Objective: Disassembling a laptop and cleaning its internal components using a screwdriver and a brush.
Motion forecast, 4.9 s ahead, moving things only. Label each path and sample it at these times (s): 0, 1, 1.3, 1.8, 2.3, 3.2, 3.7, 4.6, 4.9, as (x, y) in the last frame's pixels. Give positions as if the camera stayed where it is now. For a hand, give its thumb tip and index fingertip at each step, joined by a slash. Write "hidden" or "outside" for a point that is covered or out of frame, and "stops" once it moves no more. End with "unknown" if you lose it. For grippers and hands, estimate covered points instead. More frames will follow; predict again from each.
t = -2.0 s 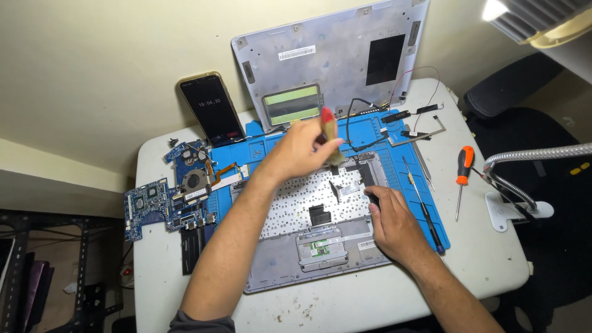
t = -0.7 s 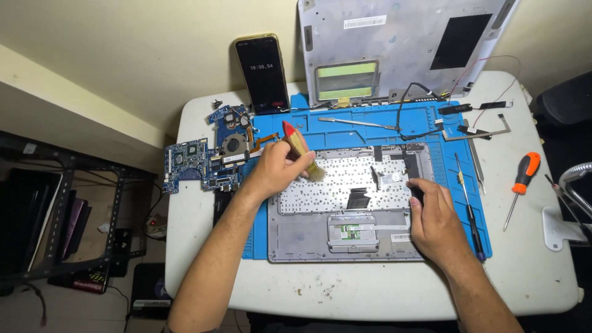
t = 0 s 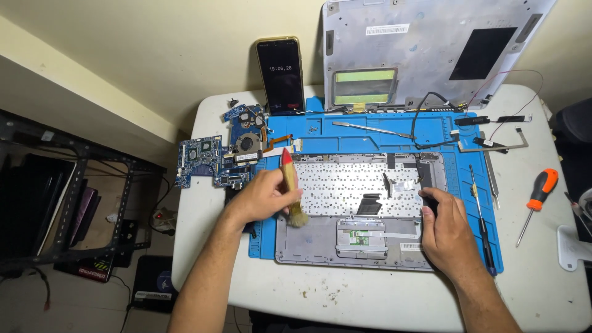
wooden paintbrush with red-tipped handle: (291, 187) (267, 145) (275, 149) (303, 134) (290, 143) (315, 72) (304, 80) (231, 119) (199, 137)
silver laptop bottom cover: (424, 52) (424, 52) (424, 52) (424, 52) (424, 52) (414, 53) (420, 32) (365, 102) (393, 99)
left hand: (299, 194)/(297, 189) (276, 147)/(270, 158) (284, 151)/(274, 163) (312, 139)/(308, 145) (301, 143)/(298, 143) (325, 71)/(320, 60) (315, 67)/(312, 61) (242, 101)/(243, 79) (203, 109)/(227, 96)
right hand: (427, 209)/(425, 192) (426, 210)/(427, 191) (426, 211)/(426, 191) (425, 210)/(425, 191) (433, 209)/(440, 188) (511, 60)/(543, 41) (533, 34)/(554, 19) (478, 120)/(452, 104) (502, 140)/(475, 130)

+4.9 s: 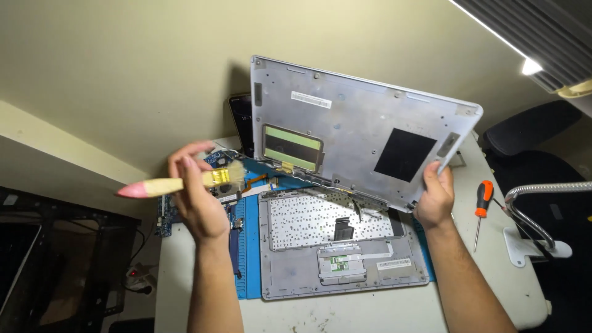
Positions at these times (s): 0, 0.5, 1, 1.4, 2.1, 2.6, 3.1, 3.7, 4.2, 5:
wooden paintbrush with red-tipped handle: (181, 184) (275, 173) (289, 173) (306, 175) (358, 212) (330, 197) (379, 240) (292, 178) (248, 174) (354, 206)
silver laptop bottom cover: (350, 135) (367, 135) (349, 145) (347, 143) (359, 134) (365, 125) (365, 127) (363, 124) (355, 143) (357, 132)
left hand: (184, 159)/(205, 146) (295, 165)/(286, 163) (308, 162)/(303, 172) (326, 168)/(322, 176) (379, 210)/(370, 211) (346, 188)/(343, 193) (398, 237)/(394, 233) (308, 169)/(304, 174) (263, 160)/(259, 170) (372, 201)/(373, 200)
right hand: (441, 161)/(419, 154) (444, 192)/(439, 186) (433, 205)/(438, 197) (430, 200)/(434, 195) (434, 205)/(447, 198) (431, 208)/(446, 204) (436, 203)/(428, 204) (435, 200)/(444, 193) (432, 208)/(441, 203) (438, 193)/(437, 178)

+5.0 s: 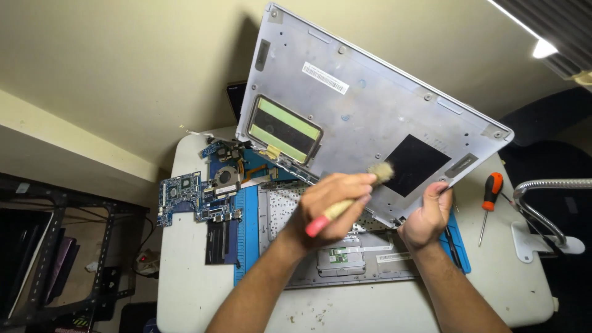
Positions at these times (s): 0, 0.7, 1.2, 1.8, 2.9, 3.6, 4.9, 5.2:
wooden paintbrush with red-tipped handle: (350, 201) (371, 188) (336, 145) (332, 147) (418, 156) (399, 183) (205, 148) (184, 146)
silver laptop bottom cover: (359, 122) (340, 129) (332, 128) (335, 134) (323, 150) (320, 149) (327, 165) (333, 161)
left hand: (369, 196)/(369, 195) (395, 190)/(386, 185) (360, 144)/(354, 141) (355, 143)/(352, 145) (442, 156)/(434, 153) (422, 179)/(418, 183) (218, 120)/(211, 127) (187, 119)/(185, 132)
right hand: (442, 186)/(442, 171) (437, 178)/(418, 157) (438, 182)/(421, 174) (437, 177)/(416, 168) (477, 185)/(408, 154) (435, 174)/(400, 161) (419, 182)/(399, 176) (424, 184)/(407, 180)

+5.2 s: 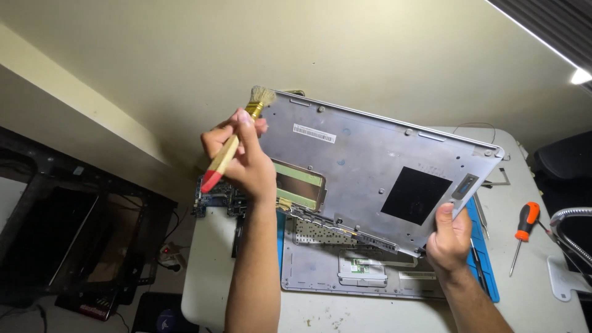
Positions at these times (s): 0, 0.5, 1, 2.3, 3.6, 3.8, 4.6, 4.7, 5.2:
wooden paintbrush with red-tipped handle: (236, 141) (297, 161) (238, 147) (253, 186) (297, 189) (290, 181) (328, 165) (265, 130) (301, 138)
silver laptop bottom cover: (363, 172) (377, 160) (373, 161) (401, 147) (390, 146) (396, 148) (384, 155) (378, 158) (367, 165)
left hand: (243, 118)/(238, 129) (314, 153)/(307, 151) (247, 134)/(240, 139) (262, 174)/(264, 183) (311, 169)/(311, 181) (306, 168)/(308, 173) (353, 157)/(347, 159) (280, 114)/(277, 119) (312, 123)/(309, 128)
right hand: (453, 203)/(435, 197) (460, 198)/(445, 206) (457, 203)/(441, 189) (481, 194)/(464, 202) (470, 199)/(455, 199) (475, 199)/(459, 193) (473, 195)/(452, 192) (470, 197)/(448, 191) (456, 194)/(430, 190)

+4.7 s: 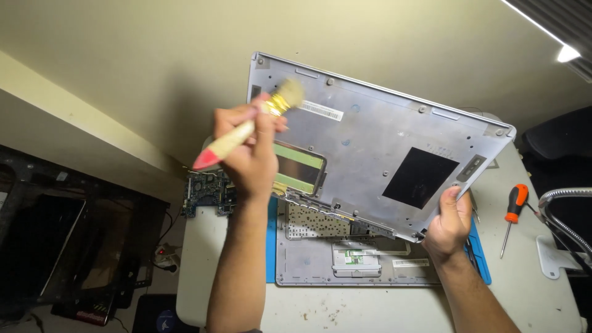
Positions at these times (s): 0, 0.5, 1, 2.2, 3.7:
wooden paintbrush with red-tipped handle: (246, 128) (284, 134) (365, 161) (344, 204) (326, 221)
silver laptop bottom cover: (366, 150) (355, 158) (338, 169) (357, 160) (382, 138)
left hand: (261, 110)/(258, 115) (295, 118)/(292, 124) (386, 143)/(383, 152) (365, 200)/(361, 203) (338, 208)/(339, 212)
right hand: (459, 185)/(437, 181) (445, 183)/(419, 180) (436, 185)/(410, 175) (451, 174)/(430, 164) (469, 192)/(459, 174)

